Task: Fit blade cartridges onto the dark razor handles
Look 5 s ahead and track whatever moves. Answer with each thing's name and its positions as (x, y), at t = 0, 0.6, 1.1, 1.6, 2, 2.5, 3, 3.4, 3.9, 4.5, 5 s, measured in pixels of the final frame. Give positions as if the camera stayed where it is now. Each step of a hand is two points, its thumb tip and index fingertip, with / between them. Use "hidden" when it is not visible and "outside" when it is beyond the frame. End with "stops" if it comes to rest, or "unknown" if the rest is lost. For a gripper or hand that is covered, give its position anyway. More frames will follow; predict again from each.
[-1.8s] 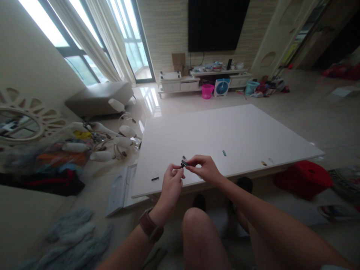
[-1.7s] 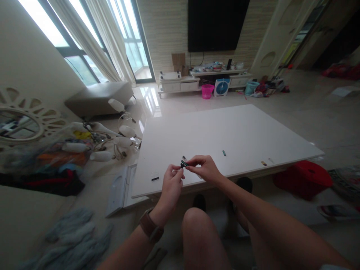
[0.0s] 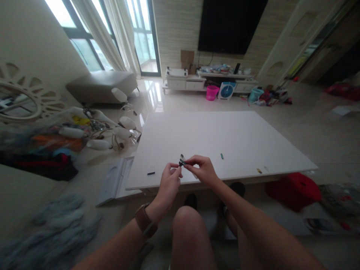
dark razor handle: (179, 166) (179, 191) (175, 189) (170, 178) (174, 185) (174, 182) (176, 181) (176, 179) (178, 186) stops
green and black blade cartridge: (182, 162) (180, 171) (176, 168) (179, 164) (187, 167) (185, 164) (186, 164) (186, 163) (187, 166) (187, 167) (191, 162)
left hand: (183, 167)/(180, 168) (181, 177)/(185, 182) (176, 175)/(180, 179) (176, 164)/(180, 172) (183, 166)/(185, 176) (181, 164)/(182, 173) (182, 164)/(184, 172) (182, 163)/(185, 172) (184, 167)/(186, 175) stops
right hand: (184, 167)/(183, 165) (184, 173)/(182, 172) (179, 170)/(179, 170) (179, 170)/(179, 165) (186, 171)/(185, 168) (181, 167)/(181, 169) (183, 167)/(185, 170) (183, 167)/(186, 168) (186, 169)/(185, 170) (187, 170)/(185, 171) (188, 167)/(189, 164)

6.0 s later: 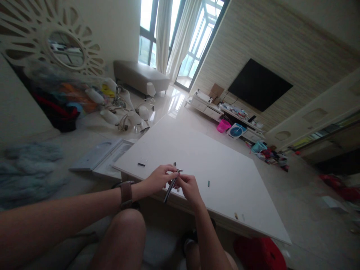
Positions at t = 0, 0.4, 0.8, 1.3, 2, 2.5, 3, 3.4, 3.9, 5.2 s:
dark razor handle: (170, 187) (170, 182) (188, 171) (186, 175) (189, 176) stops
green and black blade cartridge: (180, 171) (173, 165) (166, 163) (176, 179) (179, 198) (179, 196) (177, 190) (173, 187) (177, 189) (175, 184)
white toothbrush: (175, 166) (175, 166) (175, 166) (175, 166) (178, 174) (191, 173) (190, 185) (195, 181) (198, 183) (198, 186)
left hand: (180, 173)/(179, 178) (175, 167)/(175, 168) (166, 166)/(170, 165) (177, 184)/(174, 179) (178, 207)/(179, 197) (183, 203)/(182, 197) (177, 191)/(177, 186) (177, 189)/(170, 181) (178, 193)/(177, 189) (178, 189)/(173, 186)
right hand: (175, 175)/(171, 182) (167, 182)/(167, 178) (187, 174)/(187, 174) (185, 176)/(186, 174) (179, 178)/(176, 175) (190, 175)/(188, 172) (178, 185)/(178, 188) (177, 187)/(178, 188) (179, 185)/(179, 186) (187, 183)/(190, 196)

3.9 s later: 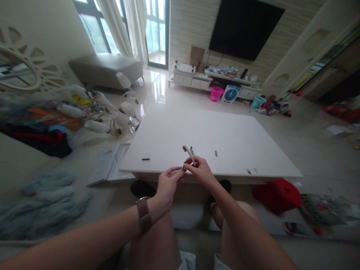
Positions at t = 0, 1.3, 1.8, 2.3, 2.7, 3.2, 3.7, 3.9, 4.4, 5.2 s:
white toothbrush: (191, 156) (192, 159) (189, 163) (188, 165) (187, 169) (191, 159) (187, 169) (190, 160) (190, 168) (193, 170)
right hand: (184, 164)/(185, 165) (191, 160)/(198, 170) (189, 161)/(198, 170) (190, 162)/(198, 172) (189, 165)/(197, 173) (191, 159)/(196, 168) (187, 165)/(193, 173) (190, 161)/(196, 170) (189, 168)/(197, 175) (187, 170)/(198, 177)

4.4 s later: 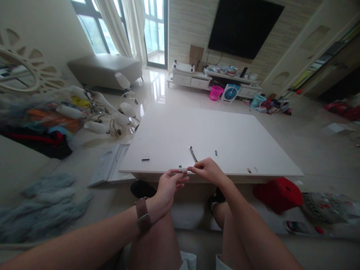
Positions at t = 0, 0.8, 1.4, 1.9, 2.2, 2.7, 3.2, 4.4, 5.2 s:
green and black blade cartridge: (181, 168) (179, 168) (182, 173) stops
white toothbrush: (188, 170) (187, 171) (190, 180) (192, 171) (192, 175) (192, 180) (192, 179) (194, 167) (190, 169)
right hand: (188, 168)/(197, 175) (187, 170)/(198, 177) (191, 179)/(203, 183) (192, 172)/(203, 178) (193, 174)/(203, 181) (193, 178)/(200, 184) (193, 179)/(201, 184) (193, 166)/(204, 173) (191, 165)/(202, 173)

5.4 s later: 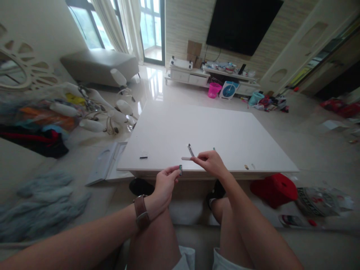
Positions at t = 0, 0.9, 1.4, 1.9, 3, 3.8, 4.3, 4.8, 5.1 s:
white toothbrush: (191, 159) (190, 159) (187, 167) (190, 160) (189, 167) (191, 161) (187, 169) (192, 159) (192, 160)
right hand: (191, 159)/(200, 167) (189, 158)/(198, 167) (187, 163)/(199, 171) (189, 159)/(200, 168) (189, 164)/(201, 172) (190, 160)/(202, 169) (187, 165)/(200, 172) (191, 159)/(202, 168) (191, 160)/(202, 169)

